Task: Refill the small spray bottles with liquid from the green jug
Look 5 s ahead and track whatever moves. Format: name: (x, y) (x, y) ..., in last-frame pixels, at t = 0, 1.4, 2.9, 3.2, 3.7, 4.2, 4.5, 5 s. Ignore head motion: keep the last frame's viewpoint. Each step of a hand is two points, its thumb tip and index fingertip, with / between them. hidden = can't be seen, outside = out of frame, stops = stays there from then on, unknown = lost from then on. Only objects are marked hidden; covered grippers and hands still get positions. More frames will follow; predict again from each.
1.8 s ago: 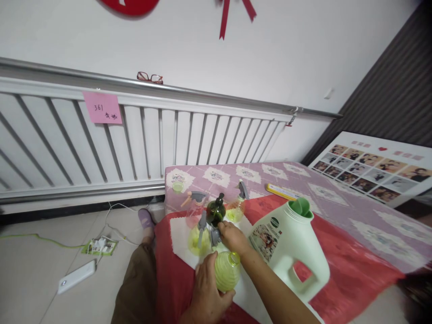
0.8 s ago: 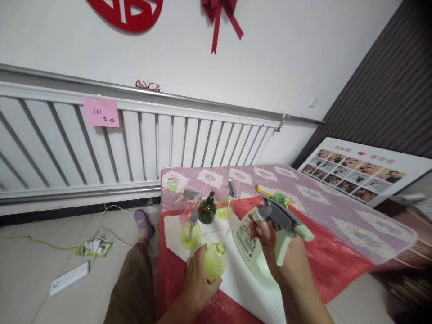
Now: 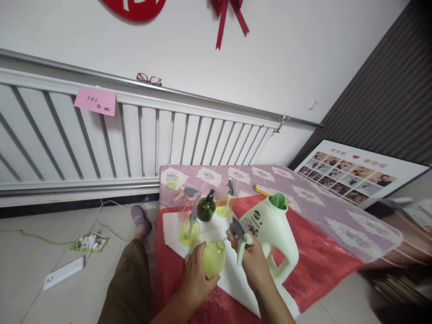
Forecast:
grey and green trigger spray head: (239, 235) (230, 248) (230, 249) (228, 249) (229, 249) (224, 246) (226, 247) (227, 247)
right hand: (227, 236)/(229, 224) (220, 252)/(217, 236) (219, 252)/(216, 245) (217, 251)/(219, 250) (219, 251)/(218, 235) (221, 249)/(216, 237) stops

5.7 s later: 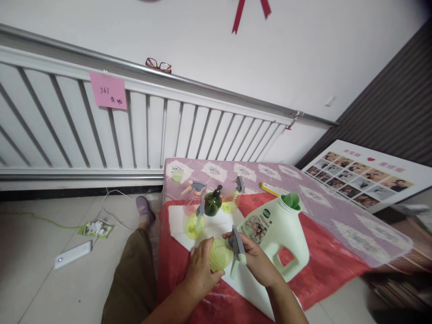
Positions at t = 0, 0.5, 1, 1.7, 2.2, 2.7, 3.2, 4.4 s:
grey and green trigger spray head: (237, 245) (239, 245) (241, 244) (231, 238) (231, 238) (231, 238) (232, 236) (228, 237)
left hand: (217, 272)/(212, 240) (218, 272)/(213, 239) (219, 272)/(212, 239) (216, 271)/(211, 240) (216, 271)/(211, 239) (215, 269)/(211, 240) (216, 271)/(211, 239) (210, 265)/(207, 240)
right hand: (232, 248)/(225, 236) (227, 249)/(225, 235) (230, 250)/(226, 232) (220, 241)/(227, 236) (227, 245)/(223, 240) (221, 241)/(227, 240) (226, 245)/(225, 238) (217, 264)/(227, 239)

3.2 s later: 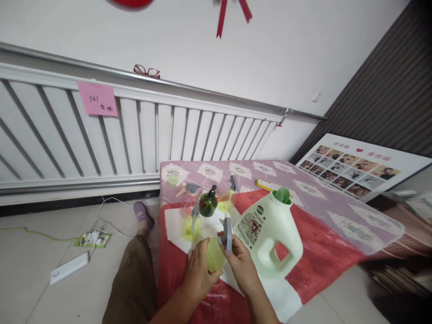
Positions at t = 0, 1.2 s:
right hand: (221, 244)/(221, 237) (214, 265)/(223, 238)

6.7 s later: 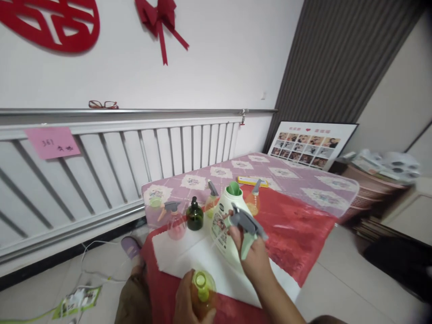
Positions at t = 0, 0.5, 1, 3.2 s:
clear yellow spray bottle: (203, 295) (208, 292) (209, 290) (209, 259)
grey and green trigger spray head: (246, 226) (174, 252) (168, 254) (168, 254)
large pale green jug: (229, 225) (229, 225) (229, 225) (275, 255)
left hand: (203, 310)/(191, 272) (208, 317)/(197, 273) (212, 308)/(198, 271) (213, 275)/(198, 244)
right hand: (227, 226)/(224, 220) (179, 253)/(174, 247) (181, 249)/(176, 242) (279, 237)/(275, 234)

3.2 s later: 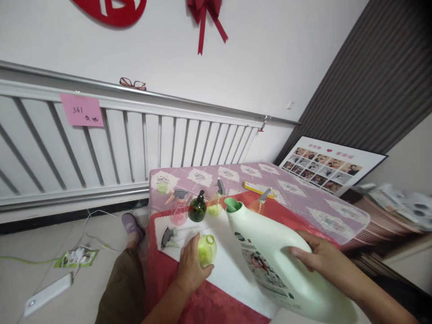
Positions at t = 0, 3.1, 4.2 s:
large pale green jug: (280, 261) (273, 266) (272, 266)
right hand: (285, 246)/(280, 243) (261, 244)/(274, 247) (261, 244)/(273, 249)

